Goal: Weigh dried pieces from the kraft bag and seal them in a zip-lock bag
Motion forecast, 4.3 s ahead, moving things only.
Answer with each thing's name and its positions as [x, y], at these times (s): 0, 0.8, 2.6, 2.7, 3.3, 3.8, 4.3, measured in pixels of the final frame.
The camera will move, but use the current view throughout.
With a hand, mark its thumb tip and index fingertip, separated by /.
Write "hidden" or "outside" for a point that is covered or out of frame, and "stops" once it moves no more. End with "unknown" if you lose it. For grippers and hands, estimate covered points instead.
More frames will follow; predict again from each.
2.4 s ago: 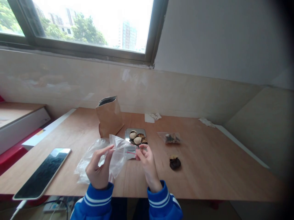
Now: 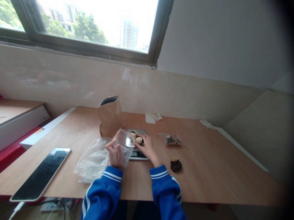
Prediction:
clear zip-lock bag with red seal: [125, 145] [125, 147] hidden [123, 148] [137, 154] [140, 161] [139, 161]
bunch of pale and brown dried pieces: [137, 138] [131, 134] hidden [124, 146] [138, 157] [140, 166] [137, 165]
right hand: [136, 144]/[138, 136] [129, 134]/[127, 133] [135, 149]/[136, 142] [130, 154]/[133, 143] [155, 151]/[146, 147] [162, 151]/[152, 150] [157, 154]/[154, 153]

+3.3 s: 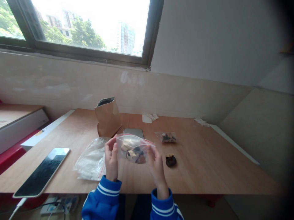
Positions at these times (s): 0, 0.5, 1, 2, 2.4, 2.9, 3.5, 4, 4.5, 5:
clear zip-lock bag with red seal: [132, 150] [135, 156] [135, 158] [136, 157] [135, 158] [135, 158] stops
bunch of pale and brown dried pieces: [133, 152] [135, 161] [133, 161] [134, 160] [132, 160] [134, 160] [133, 161] stops
left hand: [116, 145]/[116, 139] [119, 146]/[123, 147] [122, 149]/[125, 147] [123, 150]/[124, 149] [123, 151]/[123, 149] [123, 150]/[122, 150] [125, 151]/[124, 151] [125, 152]/[124, 152] [125, 151]/[124, 151] [127, 153]/[126, 152]
right hand: [148, 146]/[140, 144] [154, 146]/[146, 146] [151, 150]/[149, 150] [154, 151]/[151, 150] [150, 152]/[149, 151] [150, 151]/[150, 151] [146, 152]/[145, 151] [147, 152]/[146, 152] [146, 153]/[145, 152] [144, 153]/[142, 152]

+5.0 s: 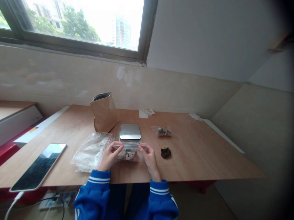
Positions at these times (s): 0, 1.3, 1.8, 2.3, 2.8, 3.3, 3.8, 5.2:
left hand: [123, 147]/[123, 146] [125, 148]/[126, 147] [125, 148]/[125, 148] [126, 150]/[126, 149] [127, 149]/[127, 149] [128, 152]/[128, 150] [130, 150]/[129, 151] [129, 149]/[130, 151]
right hand: [140, 146]/[138, 145] [138, 147]/[137, 147] [138, 148]/[138, 149] [137, 150]/[136, 148] [136, 149]/[136, 150] [135, 151]/[133, 149] [134, 150]/[133, 150] [135, 148]/[132, 150]

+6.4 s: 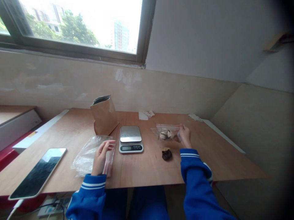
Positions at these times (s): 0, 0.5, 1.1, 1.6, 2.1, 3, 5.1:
dark brown dried pieces: [167, 155] [164, 150] [161, 147] [130, 131] stops
kraft paper bag with red label: [105, 116] [105, 116] [104, 116] [107, 119] [107, 119] [110, 122] [118, 137]
right hand: [182, 122]/[177, 128] [160, 148]/[160, 143] [159, 144]/[157, 145] [129, 126]/[127, 126] [135, 134]/[133, 130] [133, 128]/[128, 124] unknown

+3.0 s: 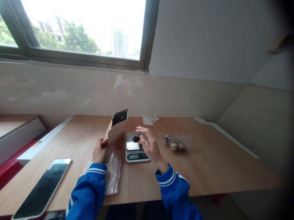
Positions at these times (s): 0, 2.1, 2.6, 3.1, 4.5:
kraft paper bag with red label: [116, 129] [124, 145] [125, 145] [125, 146] [109, 126]

